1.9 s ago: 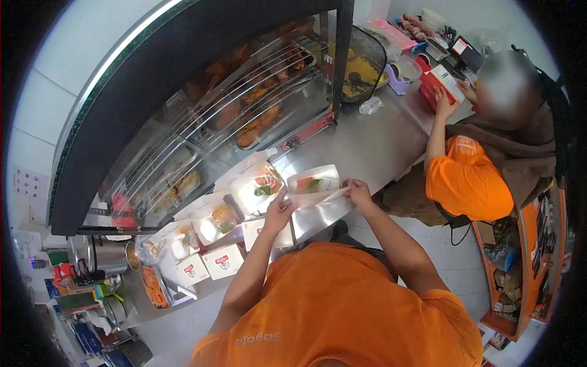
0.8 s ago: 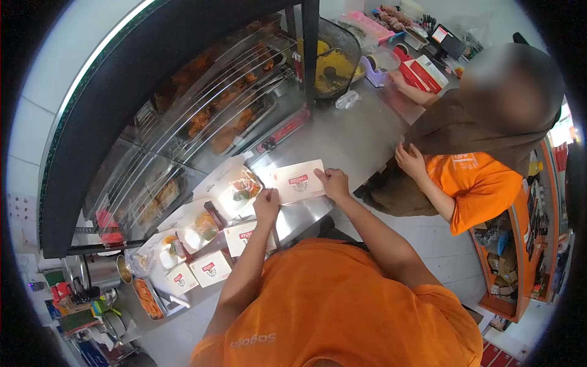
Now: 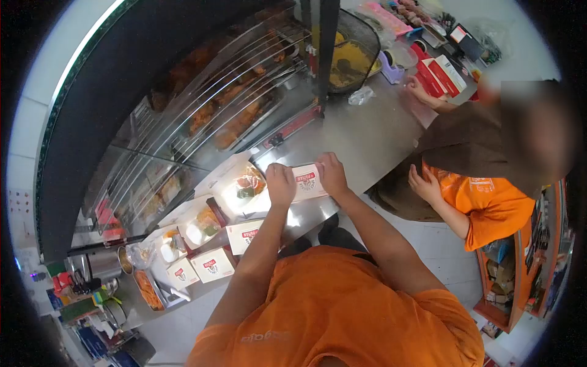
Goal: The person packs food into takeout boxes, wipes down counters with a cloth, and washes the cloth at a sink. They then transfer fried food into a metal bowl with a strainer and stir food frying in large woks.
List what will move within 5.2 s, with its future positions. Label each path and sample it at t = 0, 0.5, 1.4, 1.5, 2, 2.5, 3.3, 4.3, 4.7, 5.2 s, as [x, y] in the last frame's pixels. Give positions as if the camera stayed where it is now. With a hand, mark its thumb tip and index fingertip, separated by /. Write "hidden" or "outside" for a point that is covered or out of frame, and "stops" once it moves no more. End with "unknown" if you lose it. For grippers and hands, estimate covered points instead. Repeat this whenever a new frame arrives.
white and red takeout box: [307, 182] [347, 162] [379, 151] [379, 151] [379, 151] [379, 151] [379, 151] [379, 151] hidden hidden
white and red takeout box: [241, 191] [234, 191] [310, 190] [310, 191] [312, 190] [311, 186] [312, 186] [363, 155] stops
white and red takeout box: [249, 237] [249, 237] [249, 237] [249, 237] [249, 237] [249, 237] [249, 237] [331, 167] [407, 134] [407, 134]
white and red takeout box: [212, 265] [212, 265] [212, 265] [212, 265] [212, 265] [212, 265] [212, 265] [213, 265] [262, 226] [310, 172]
left hand: [289, 170]/[287, 168] [252, 162]/[240, 153] [290, 220]/[291, 215] [293, 221]/[295, 215] [291, 209]/[282, 196] [287, 193]/[288, 199] [298, 175]/[289, 169] [223, 274]/[216, 258] [265, 238]/[248, 216] [210, 209]/[205, 205]
right hand: [317, 164]/[320, 162] [359, 140]/[364, 134] [334, 200]/[351, 170] [334, 206]/[344, 174] [339, 194]/[340, 175] [332, 182]/[339, 183] [324, 168]/[325, 166] [312, 211]/[296, 193] [272, 240]/[248, 219] [313, 186]/[299, 165]

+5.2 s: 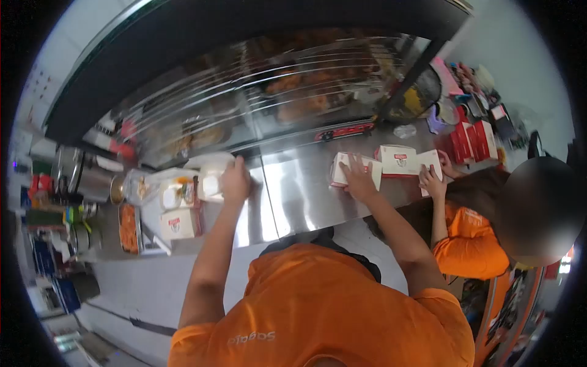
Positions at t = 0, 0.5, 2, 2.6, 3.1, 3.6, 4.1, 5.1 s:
white and red takeout box: [216, 182] [274, 198] [271, 198] [270, 202] [295, 190] [346, 160] [405, 147] [405, 147]
white and red takeout box: [179, 193] [179, 193] [179, 193] [179, 193] [179, 193] [179, 193] [177, 195] [261, 206]
white and red takeout box: [356, 172] [377, 175] stops
white and red takeout box: [181, 224] [181, 224] [181, 224] [181, 224] [181, 224] [207, 218] [311, 166] [376, 168]
left hand: [246, 170]/[242, 164] [261, 231]/[261, 225] [250, 210]/[248, 216] [258, 194]/[254, 192] [218, 210]/[200, 206] [230, 220]/[206, 217] [189, 165]/[171, 172] [245, 237]/[243, 227]
right hand: [345, 188]/[341, 165] [299, 217]/[301, 185] [288, 191]/[299, 193] [280, 191]/[280, 187] [302, 179]/[302, 171] [310, 193]/[303, 176] [288, 191]/[278, 186] [280, 216]/[277, 197]

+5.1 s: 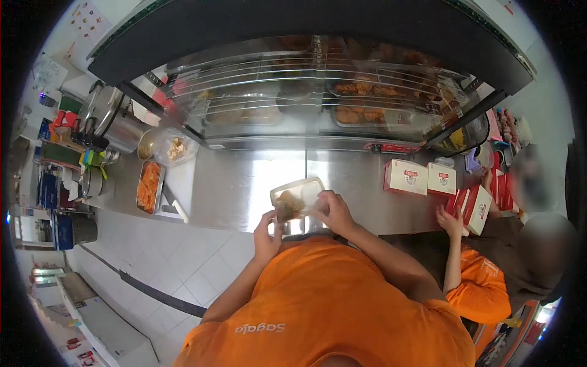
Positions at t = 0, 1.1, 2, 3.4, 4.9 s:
white and red takeout box: [298, 199] [300, 197] [301, 200] [317, 202] [317, 202]
left hand: [277, 225]/[279, 216] [276, 202]/[270, 196] [285, 189]/[283, 188] [293, 234]/[294, 230] [171, 301]/[172, 299]
right hand: [316, 214]/[319, 195] [321, 197]/[326, 200] [314, 184]/[317, 183] [348, 217]/[356, 205] [155, 241]/[155, 232]

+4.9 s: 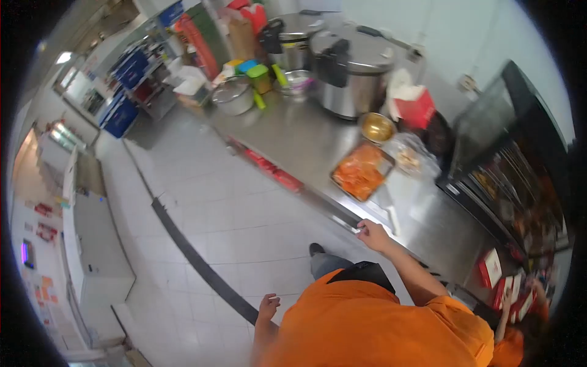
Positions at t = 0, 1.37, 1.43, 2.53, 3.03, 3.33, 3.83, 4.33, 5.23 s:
yellow cloth: hidden [154, 42] [154, 42] [154, 42] [154, 42] [154, 37] [152, 43] [151, 40] [149, 64]
left hand: [278, 300]/[275, 295] [142, 196]/[143, 199] [140, 195]/[141, 198] [111, 101]/[109, 102] [114, 96]/[110, 99] [115, 96]/[110, 100] [114, 95]/[110, 99] [114, 94]/[110, 98] [114, 100]/[111, 103]
right hand: [358, 237]/[360, 226] [186, 144]/[190, 144] [177, 139]/[181, 139] [145, 52]/[146, 50] [154, 40]/[153, 40] [154, 34]/[154, 33] [151, 44]/[152, 43] [151, 35]/[152, 35] [149, 61]/[151, 59]

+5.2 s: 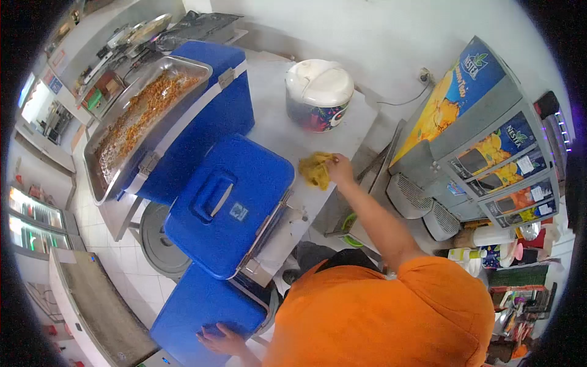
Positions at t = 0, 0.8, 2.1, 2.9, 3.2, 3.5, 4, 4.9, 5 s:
yellow cloth: [316, 170] [356, 125] [281, 136] [277, 100] [301, 85] [300, 97] [283, 113] [273, 107] [271, 111]
floral rice cooker with white lid: [318, 95] [318, 95] [327, 100] [333, 98] stops
right hand: [326, 163]/[327, 156] [346, 140]/[346, 132] [327, 74]/[329, 74] [268, 105]/[269, 104] [286, 89]/[288, 87] [296, 91]/[297, 90] [279, 113]/[282, 110] [263, 111]/[264, 108] [262, 124]/[262, 121]

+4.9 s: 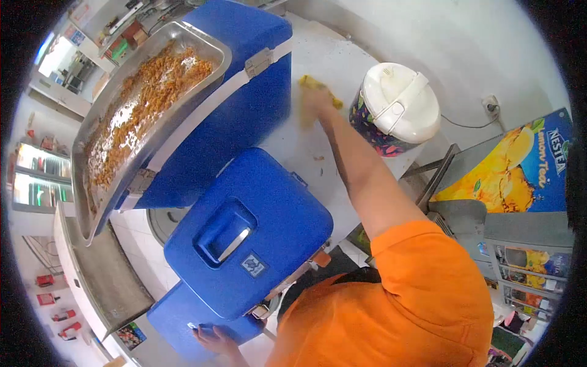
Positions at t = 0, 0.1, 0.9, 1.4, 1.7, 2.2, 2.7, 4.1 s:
yellow cloth: [316, 95] [313, 100] [319, 100] [341, 164] [340, 178] [340, 178] [340, 178] [383, 102]
floral rice cooker with white lid: [394, 109] [394, 109] [394, 109] [394, 109] [394, 109] [384, 100] [347, 62] [347, 62]
right hand: [303, 98]/[306, 93] [300, 115]/[300, 110] [309, 106]/[310, 97] [328, 176]/[330, 169] [416, 118]/[425, 118] [394, 68]/[397, 70] [343, 126]/[347, 121] [368, 110]/[379, 99]

